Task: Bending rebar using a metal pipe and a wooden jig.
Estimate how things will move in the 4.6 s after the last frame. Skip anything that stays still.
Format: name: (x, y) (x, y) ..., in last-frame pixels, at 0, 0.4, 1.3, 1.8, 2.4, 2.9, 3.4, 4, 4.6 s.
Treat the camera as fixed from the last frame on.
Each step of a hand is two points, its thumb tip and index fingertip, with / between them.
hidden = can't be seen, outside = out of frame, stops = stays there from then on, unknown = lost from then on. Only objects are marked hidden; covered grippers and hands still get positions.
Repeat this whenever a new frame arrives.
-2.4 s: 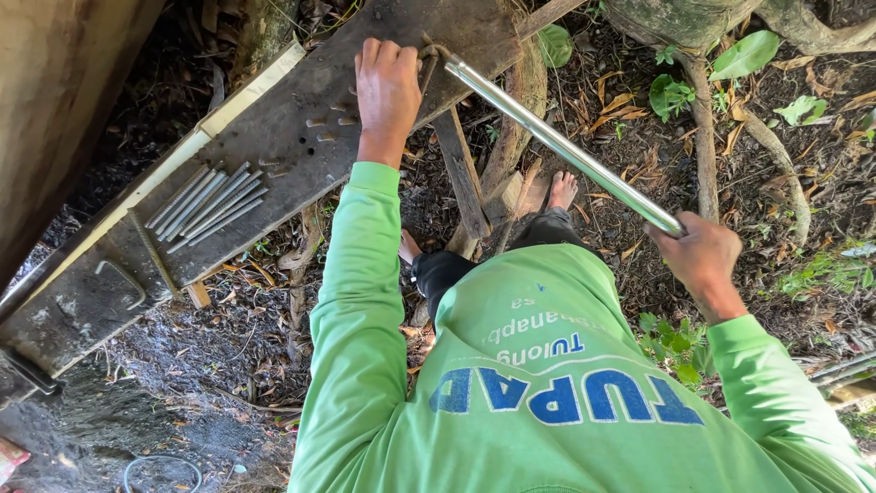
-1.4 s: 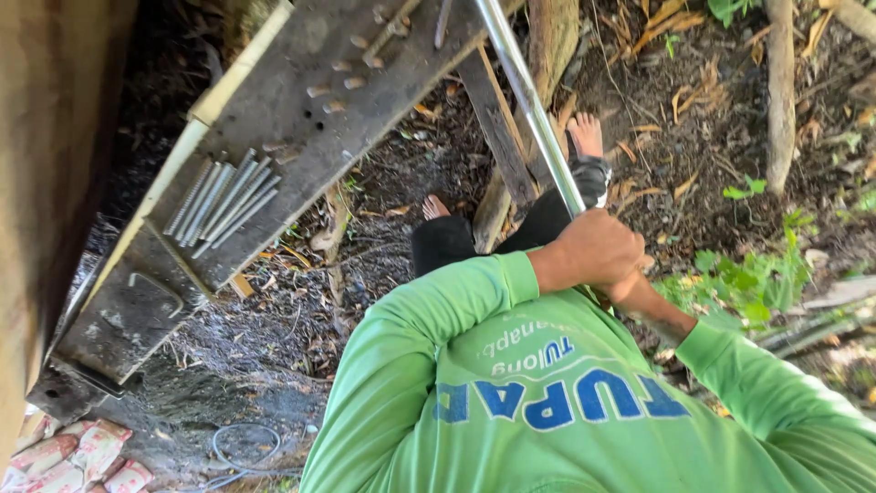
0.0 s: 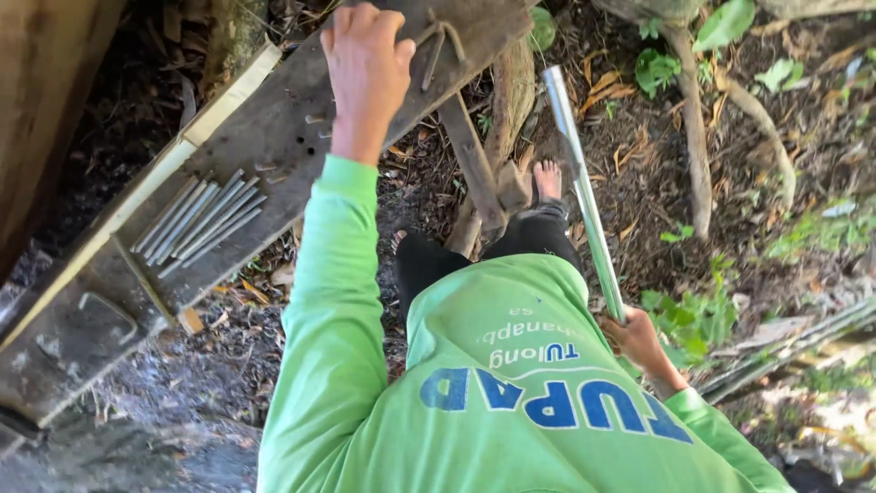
shiny metal pipe: (587, 208) (613, 110) (821, 264) (867, 297) (830, 304) (794, 118) outside (561, 24) (460, 103)
bent rebar piece: (438, 27) (362, 28) (251, 167) (259, 153) (223, 205) (293, 112) (322, 121) (323, 106) (308, 119)
left hand: (406, 31)/(395, 14) (365, 58)/(352, 61) (228, 167)/(220, 171) (227, 144)/(218, 147) (180, 191)/(194, 185) (285, 123)/(267, 124) (308, 144)/(292, 123) (316, 119)/(301, 110) (440, 174)/(413, 144)
right hand: (599, 323)/(601, 325) (604, 275)/(608, 279) outside outside outside (654, 154)/(650, 165) (608, 171)/(626, 178) (586, 174)/(602, 175) (537, 208)/(559, 206)

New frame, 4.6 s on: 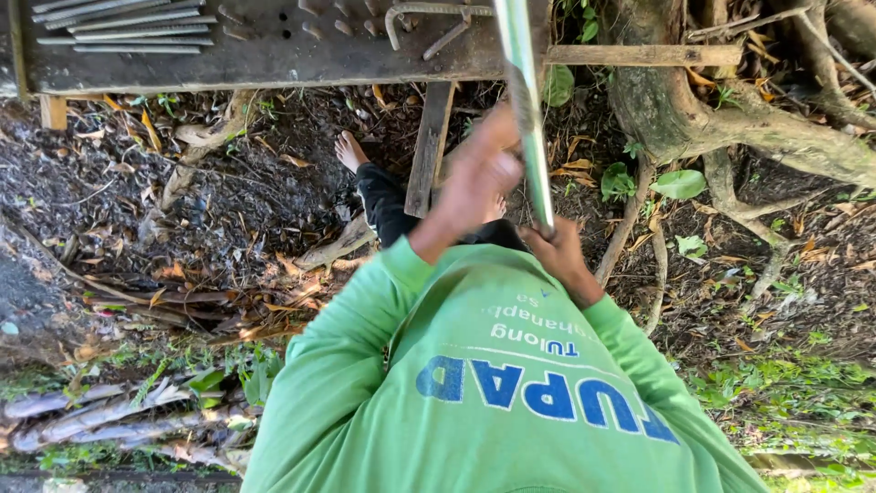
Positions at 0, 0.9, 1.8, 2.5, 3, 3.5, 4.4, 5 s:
shiny metal pipe: (526, 99) (373, 75) (483, 68) (626, 114) (680, 106) (686, 91) (681, 68) hidden
bent rebar piece: (435, 8) (432, 9) (423, 17) (411, 29) (454, 23) (499, 16) (413, 27) hidden
left hand: (514, 163)/(514, 118) (379, 173)/(360, 158) (481, 148)/(474, 129) (411, 52)/(402, 68) unknown
right hand: (523, 233)/(540, 243) (492, 21)/(507, 13) (477, 203)/(469, 180) (681, 174)/(697, 195) (728, 155)/(761, 165) (741, 143)/(779, 150) (718, 95)/(748, 104) unknown

